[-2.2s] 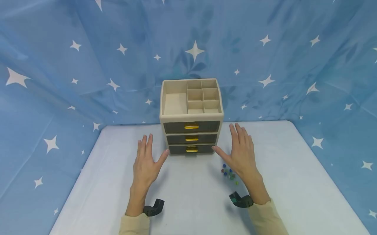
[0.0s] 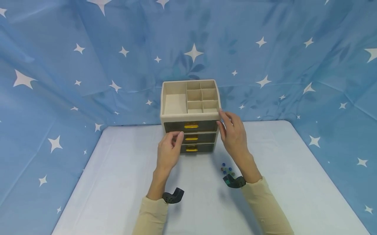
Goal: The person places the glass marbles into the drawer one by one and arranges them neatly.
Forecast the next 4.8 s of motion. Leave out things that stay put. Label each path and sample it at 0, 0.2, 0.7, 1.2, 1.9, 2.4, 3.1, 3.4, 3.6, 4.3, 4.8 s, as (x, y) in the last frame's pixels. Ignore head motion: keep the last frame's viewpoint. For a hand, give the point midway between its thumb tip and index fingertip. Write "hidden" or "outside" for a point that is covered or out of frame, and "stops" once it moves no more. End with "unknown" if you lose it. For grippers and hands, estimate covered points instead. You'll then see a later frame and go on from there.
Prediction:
left hand: (185, 134) (188, 132) (190, 130) (191, 128) (192, 128) (191, 131) (191, 135) (192, 137) (192, 138) (193, 141) (188, 146)

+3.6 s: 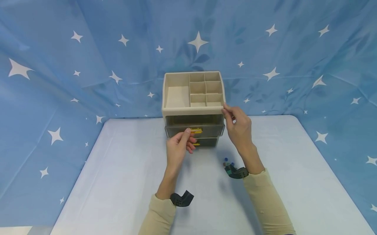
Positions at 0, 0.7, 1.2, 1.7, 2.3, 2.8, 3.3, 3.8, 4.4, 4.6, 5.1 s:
left hand: (195, 133) (195, 136) (191, 142) (174, 131) (165, 111) (168, 108) stops
right hand: (226, 108) (226, 108) (227, 108) (226, 108) (226, 109) (226, 109) (226, 109) (226, 109) (228, 109) (231, 110) (235, 122)

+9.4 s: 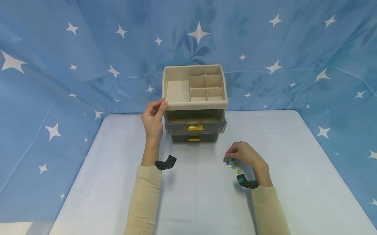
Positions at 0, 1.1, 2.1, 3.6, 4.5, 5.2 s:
blue glass marble: hidden (225, 154) (228, 142) (235, 126) (225, 118) (222, 118)
right hand: (229, 158) (229, 153) (232, 143) (239, 128) (228, 121) (226, 120)

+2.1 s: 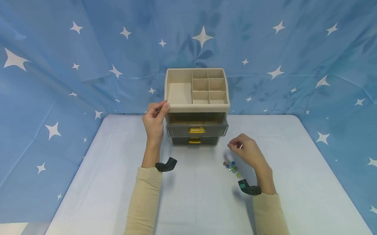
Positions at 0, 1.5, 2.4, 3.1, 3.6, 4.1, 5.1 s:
blue glass marble: (229, 145) (237, 129) (227, 121) (224, 121) hidden hidden hidden
right hand: (233, 146) (241, 132) (230, 124) (228, 123) (228, 124) (228, 124) (238, 127)

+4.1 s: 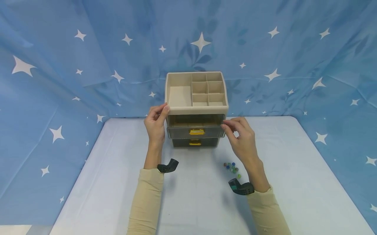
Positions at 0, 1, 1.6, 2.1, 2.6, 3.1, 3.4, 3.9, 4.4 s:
right hand: (226, 125) (236, 127) (237, 131) (236, 135) (234, 140) (231, 146) (229, 149) (229, 153) (228, 157)

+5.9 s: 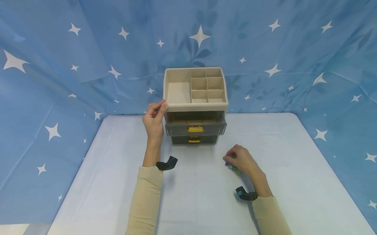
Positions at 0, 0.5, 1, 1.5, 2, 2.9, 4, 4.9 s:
red-orange glass marble: (224, 158) (224, 156) (225, 153) (226, 151) (226, 150) (227, 147) (229, 143) (230, 139)
right hand: (229, 158) (229, 157) (230, 154) (230, 153) (230, 152) (231, 148) (233, 144) (234, 141)

